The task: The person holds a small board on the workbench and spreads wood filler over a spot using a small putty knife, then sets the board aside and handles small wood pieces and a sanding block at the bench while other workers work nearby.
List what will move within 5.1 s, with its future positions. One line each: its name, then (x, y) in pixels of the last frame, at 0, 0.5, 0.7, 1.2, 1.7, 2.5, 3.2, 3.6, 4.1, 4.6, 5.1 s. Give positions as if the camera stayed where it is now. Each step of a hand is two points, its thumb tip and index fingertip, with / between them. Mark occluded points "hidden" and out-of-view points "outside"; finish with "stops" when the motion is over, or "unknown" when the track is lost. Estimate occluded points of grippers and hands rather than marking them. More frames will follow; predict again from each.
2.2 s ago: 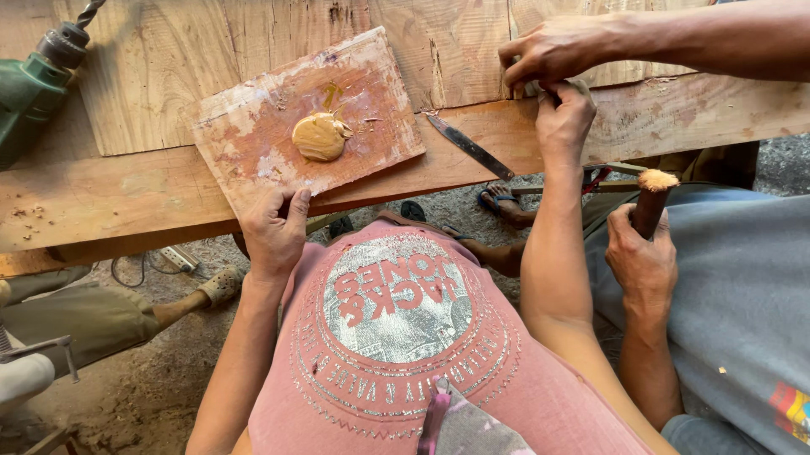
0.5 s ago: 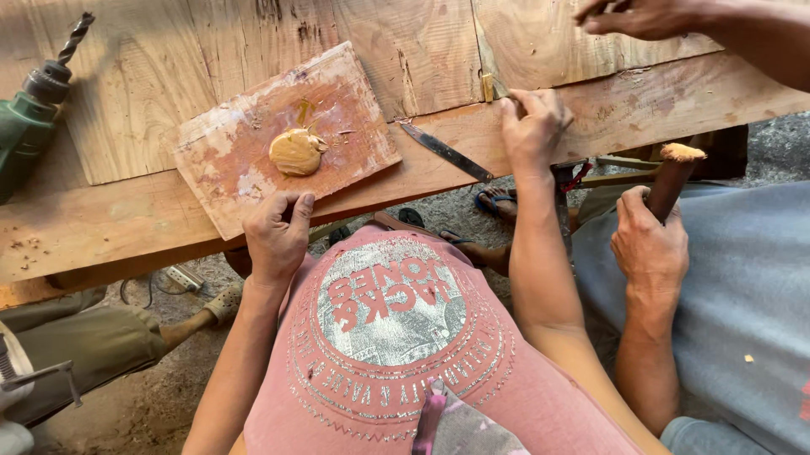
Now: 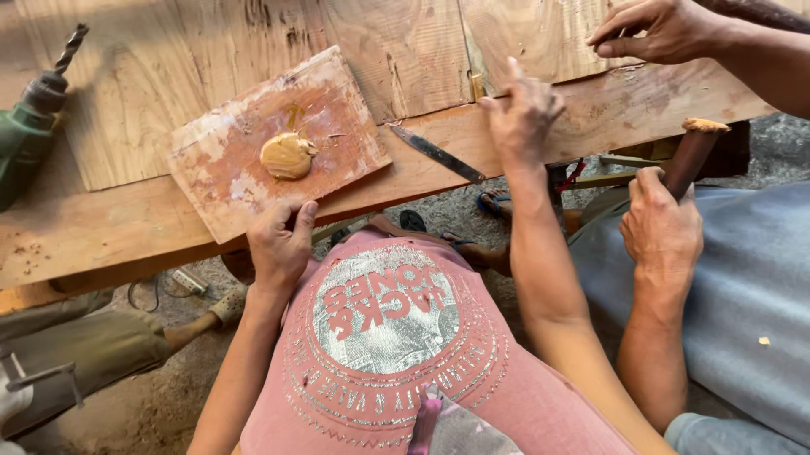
left hand: (311, 204)/(306, 206) (406, 175)/(396, 178) (434, 165)/(421, 164) (478, 107)/(471, 75) (478, 119)/(469, 73) (466, 103)/(470, 68) (450, 103)/(462, 68) (468, 111)/(457, 93) (469, 101)/(473, 77) (465, 72)/(466, 73) (472, 94)/(471, 79)
right hand: (483, 99)/(506, 67) (474, 93)/(478, 87) (497, 117)/(502, 92) (522, 134)/(529, 120) (531, 144)/(538, 136) (503, 118)/(512, 112) (503, 118)/(509, 107) (502, 119)/(509, 109) (486, 102)/(493, 74) (480, 97)/(490, 93) (483, 110)/(493, 109)

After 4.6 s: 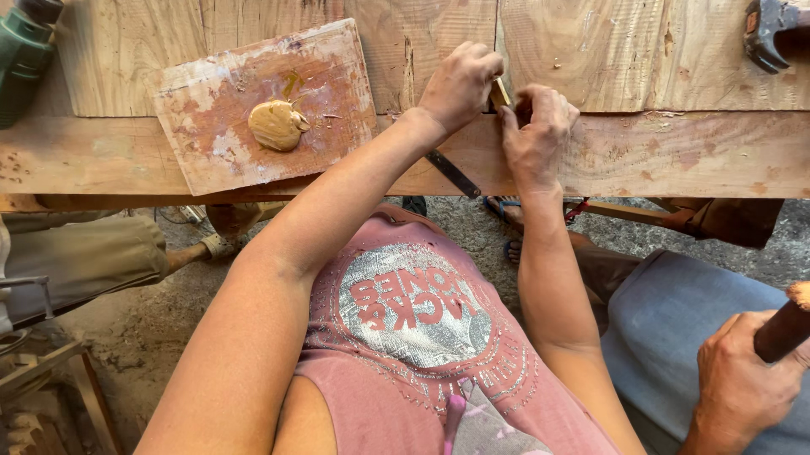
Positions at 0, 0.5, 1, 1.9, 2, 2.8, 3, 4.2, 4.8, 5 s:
left hand: (493, 70)/(493, 72) (495, 97)/(498, 80) (495, 106)/(495, 89) (492, 110)/(490, 86) (492, 112)/(491, 86) (488, 112)/(491, 85) (484, 113)/(482, 88) (473, 66)/(465, 66) (483, 94)/(489, 70) (487, 86)/(489, 72)
right hand: (502, 103)/(513, 101) (501, 117)/(512, 119) (519, 198)/(526, 189) (500, 103)/(506, 100) (501, 103)/(506, 98) (503, 102)/(502, 93) (502, 102)/(501, 94) (496, 115)/(504, 79) (497, 121)/(508, 72) (489, 112)/(505, 75)

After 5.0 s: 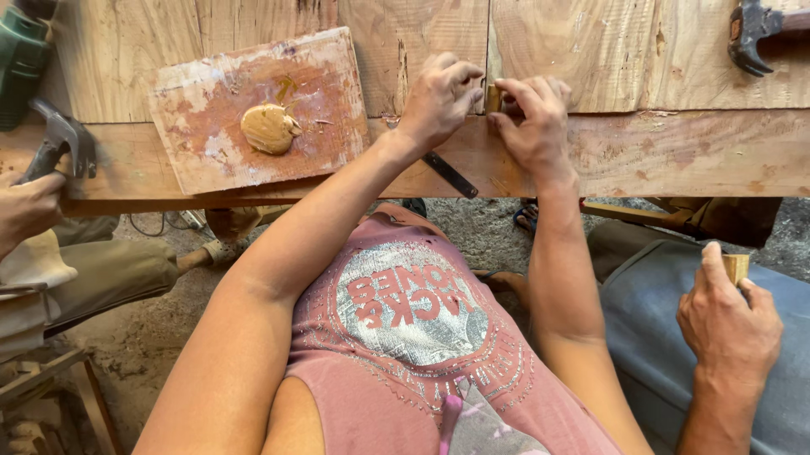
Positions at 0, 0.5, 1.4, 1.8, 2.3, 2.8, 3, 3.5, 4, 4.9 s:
small wood piece: (492, 99) (524, 131) (586, 93) (594, 83) (593, 83) (595, 81) (586, 84) stops
left hand: (481, 90)/(482, 76) (510, 137)/(513, 128) (569, 84)/(567, 80) (580, 75)/(572, 73) (586, 85)/(579, 80) (579, 78)/(580, 69) (485, 123)/(471, 124) (342, 178)/(343, 169) (380, 196)/(383, 185) (439, 190)/(441, 176)
right hand: (483, 116)/(498, 79) (515, 137)/(532, 125) (587, 108)/(611, 94) (600, 97)/(606, 85) (606, 82)/(595, 80) (610, 89)/(604, 79) (563, 124)/(564, 120) (510, 250)/(512, 243) (481, 211)/(487, 198) (468, 195)/(487, 174)

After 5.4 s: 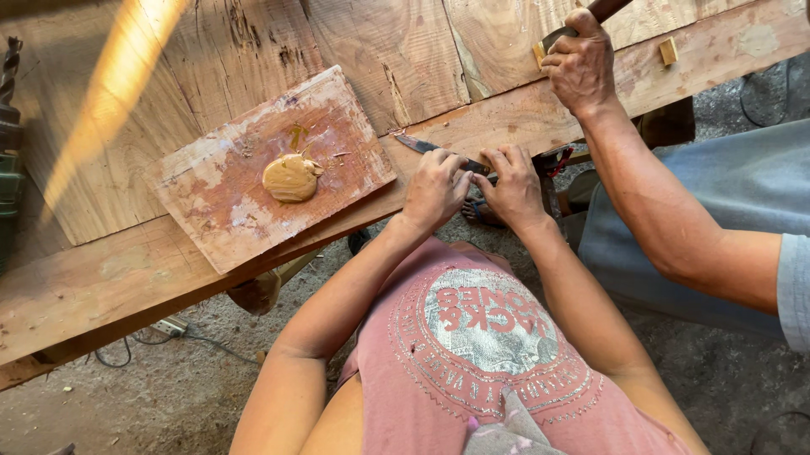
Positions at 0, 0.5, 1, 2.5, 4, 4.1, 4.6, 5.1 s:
small wood piece: (539, 54) (539, 54) (539, 54) (539, 54) (456, 102) (454, 103) (457, 107) (465, 99)
left hand: (470, 174)/(465, 164) (472, 169)/(466, 160) (468, 132)/(460, 123) (473, 119)/(465, 107) (452, 117)/(447, 94) (450, 120)/(446, 103) (456, 114)/(448, 107) (443, 98)/(433, 87)
right hand: (475, 179)/(485, 152) (475, 179)/(485, 152) (471, 184)/(482, 158) (543, 52)/(556, 44) (525, 98)/(546, 68) (526, 100)/(545, 68) (528, 100)/(545, 70) (532, 97)/(538, 87)

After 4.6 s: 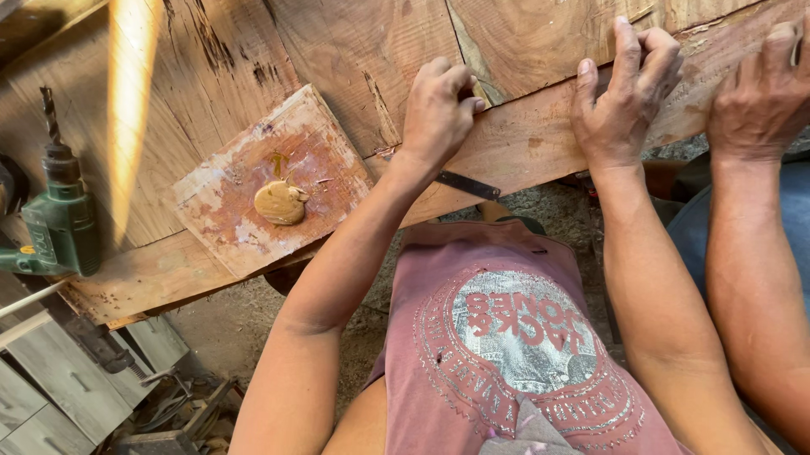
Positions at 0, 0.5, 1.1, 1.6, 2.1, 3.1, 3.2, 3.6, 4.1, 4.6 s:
small wood piece: (481, 95) (489, 86) (496, 81) (492, 83) (485, 86) (485, 86) (485, 86) (485, 86) (492, 75) (425, 40)
thin metal putty knife: (458, 182) (458, 182) (458, 182) (458, 182) (458, 182) (448, 166) (451, 164) (546, 105) (613, 51) (607, 22)
left hand: (482, 101)/(471, 92) (460, 87)/(447, 73) (476, 85)/(469, 77) (483, 82)/(470, 74) (486, 77)/(476, 64) (407, 137)/(399, 114) (398, 149)/(386, 128) (483, 120)/(461, 79) (504, 91)/(488, 64) (435, 39)/(419, 57)
right hand: (589, 75)/(621, 30) (589, 78)/(600, 64) (508, 85)/(506, 61) (513, 79)/(510, 67) (538, 60)/(524, 39) outside/(792, 4) outside (808, 12)/outside (767, 2)/outside (782, 25)/outside

